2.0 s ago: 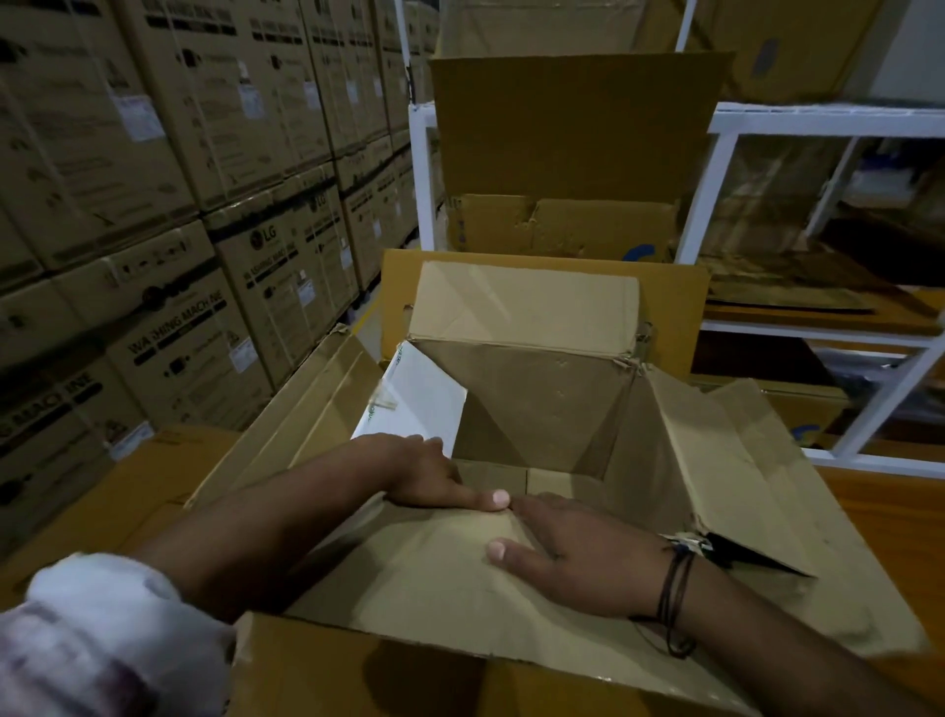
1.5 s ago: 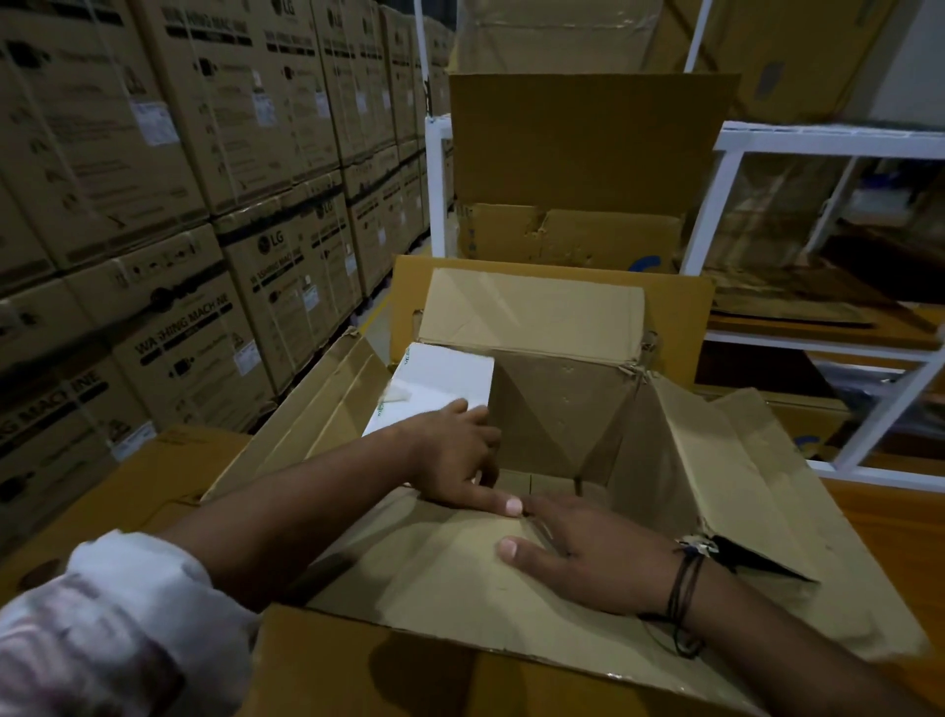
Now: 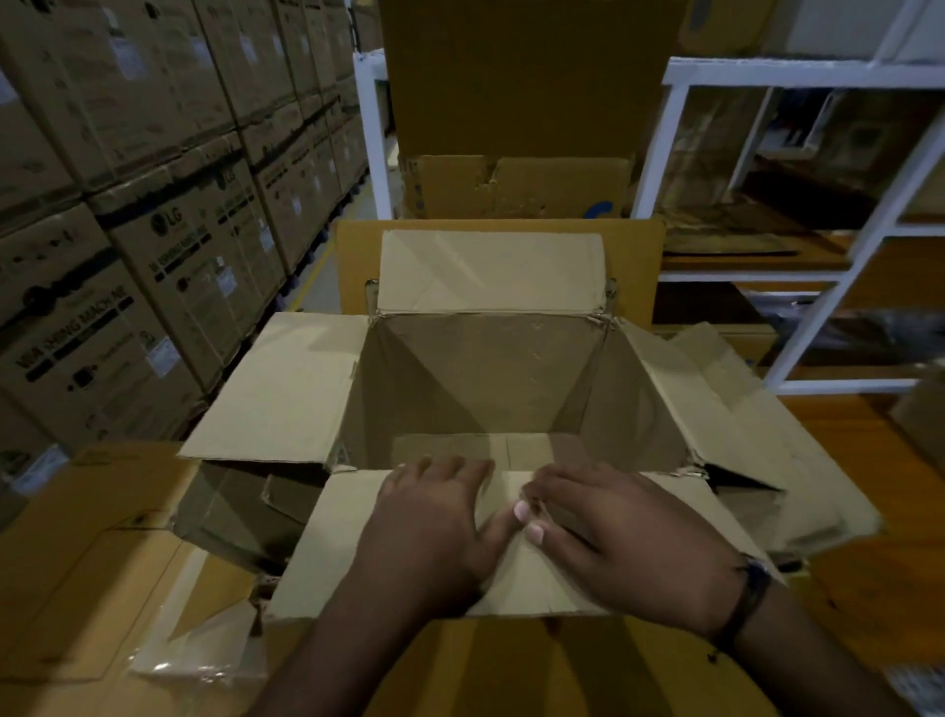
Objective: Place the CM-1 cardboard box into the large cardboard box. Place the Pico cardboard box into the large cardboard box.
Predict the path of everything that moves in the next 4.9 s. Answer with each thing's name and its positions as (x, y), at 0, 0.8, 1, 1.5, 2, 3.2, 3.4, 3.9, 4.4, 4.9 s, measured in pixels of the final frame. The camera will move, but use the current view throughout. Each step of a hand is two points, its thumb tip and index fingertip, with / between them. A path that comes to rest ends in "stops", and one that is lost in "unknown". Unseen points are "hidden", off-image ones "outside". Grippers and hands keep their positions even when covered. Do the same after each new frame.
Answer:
medium cardboard box with pale flaps (CM-1): (495, 421) (463, 392) stops
small Pico cardboard box: (927, 417) (927, 417) (927, 417) (927, 417) (927, 417) outside outside outside outside outside
left hand: (521, 502)/(492, 455) (553, 477)/(532, 439) (674, 509)/(646, 470) outside outside outside outside outside outside/(904, 491) outside/(898, 495)
right hand: (528, 515)/(520, 496) (607, 503)/(602, 460) (746, 535)/(731, 489) outside outside outside outside outside outside outside

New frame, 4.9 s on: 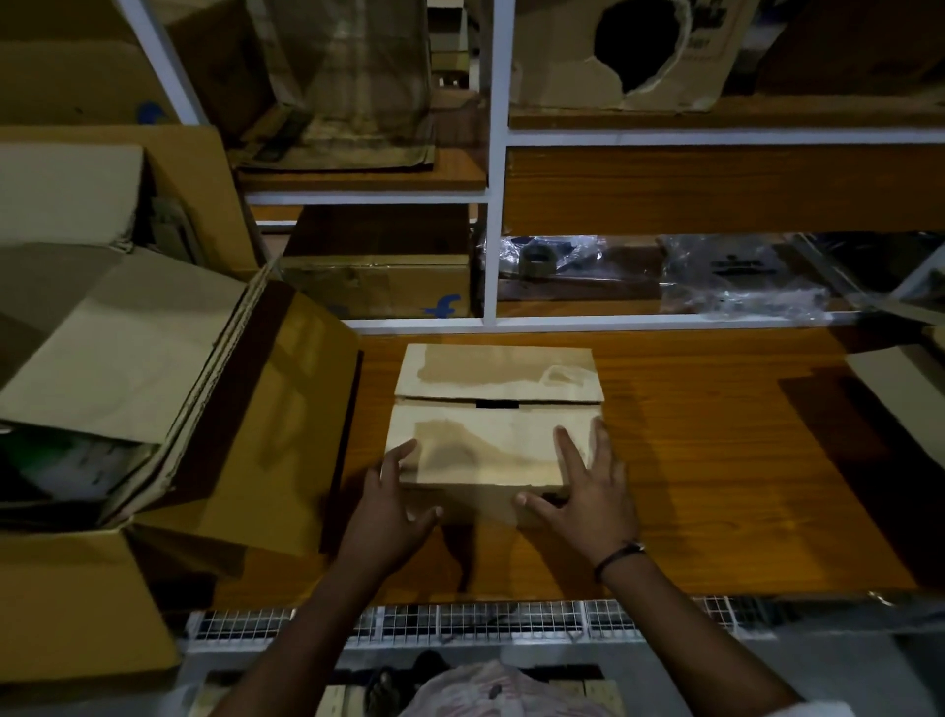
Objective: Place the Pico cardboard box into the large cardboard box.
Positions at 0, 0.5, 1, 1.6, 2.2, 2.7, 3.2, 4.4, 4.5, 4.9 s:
small Pico cardboard box: (495, 426) (492, 428) (479, 427) (468, 424) (470, 374) (350, 227) outside outside outside outside
left hand: (441, 510)/(412, 443) (440, 497)/(408, 444) (427, 498)/(407, 414) (414, 488)/(395, 408) (403, 446)/(365, 343) (237, 368)/(102, 163) outside outside outside outside
right hand: (519, 496)/(562, 430) (506, 498)/(554, 422) (486, 497)/(536, 434) (475, 496)/(525, 437) (482, 454)/(548, 383) (387, 363)/(486, 241) outside/(24, 125) outside outside outside

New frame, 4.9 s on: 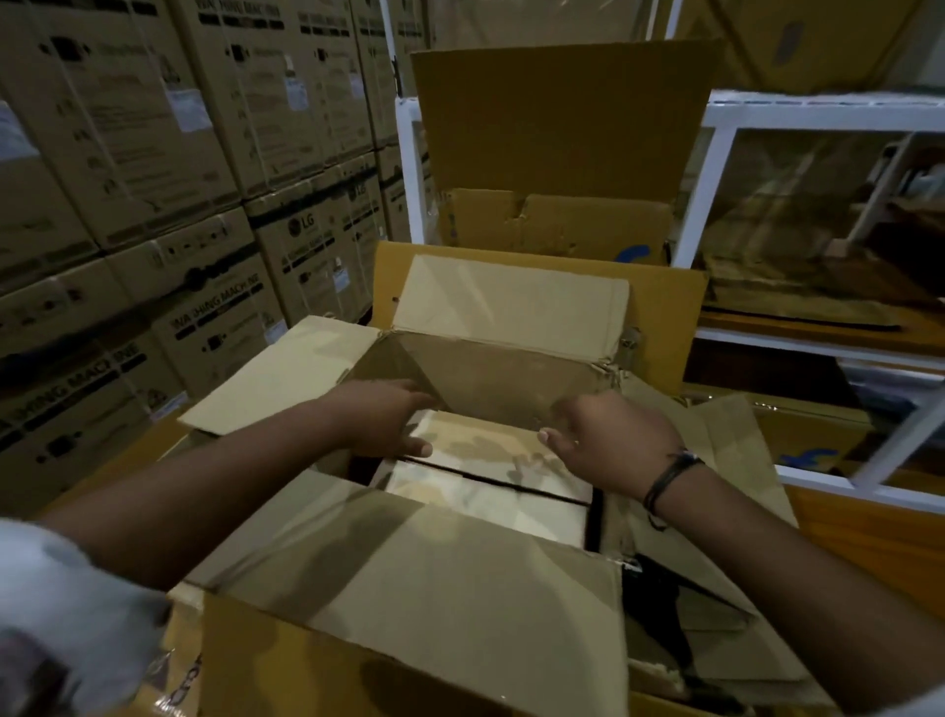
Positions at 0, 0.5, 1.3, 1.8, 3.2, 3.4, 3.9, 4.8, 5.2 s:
small Pico cardboard box: (490, 476) (479, 476) (468, 470) (476, 472) (459, 460) (454, 447) stops
left hand: (435, 448)/(443, 402) (450, 478)/(467, 473) (425, 499)/(434, 504) (428, 504)/(451, 501) (368, 466)/(368, 416) (371, 472)/(366, 415) (385, 475)/(384, 415) (400, 441)/(404, 393) (399, 442)/(404, 397)
right hand: (539, 428)/(556, 426) (495, 445)/(503, 431) (482, 510)/(486, 509) (487, 519)/(498, 514) (480, 521)/(469, 495) (463, 499)/(492, 474) (519, 471)/(544, 450) (518, 458)/(530, 439) (474, 488)/(490, 481)

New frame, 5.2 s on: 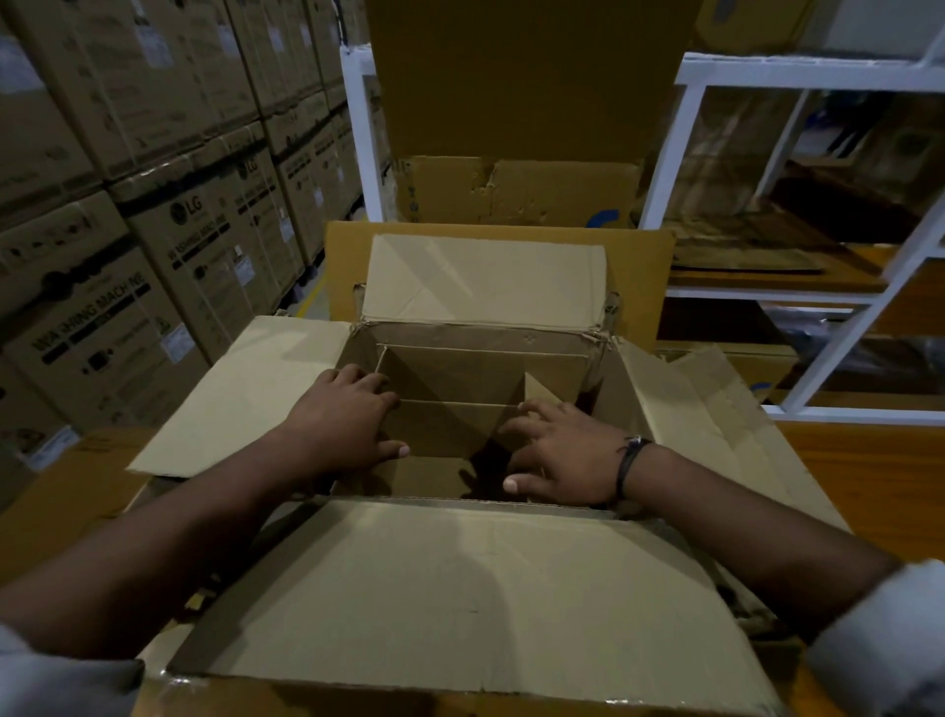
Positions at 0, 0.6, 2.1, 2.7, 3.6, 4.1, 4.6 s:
left hand: (411, 445)/(400, 394) (402, 445)/(391, 397) (380, 498)/(401, 425) (383, 495)/(396, 422) (404, 451)/(406, 395) (410, 440)/(412, 389) (405, 449)/(407, 401)
right hand: (509, 480)/(513, 468) (572, 445)/(586, 439) (553, 407)/(573, 367) (541, 404)/(559, 399) (538, 388)/(550, 383) (559, 412)/(560, 405) (583, 410)/(588, 414)

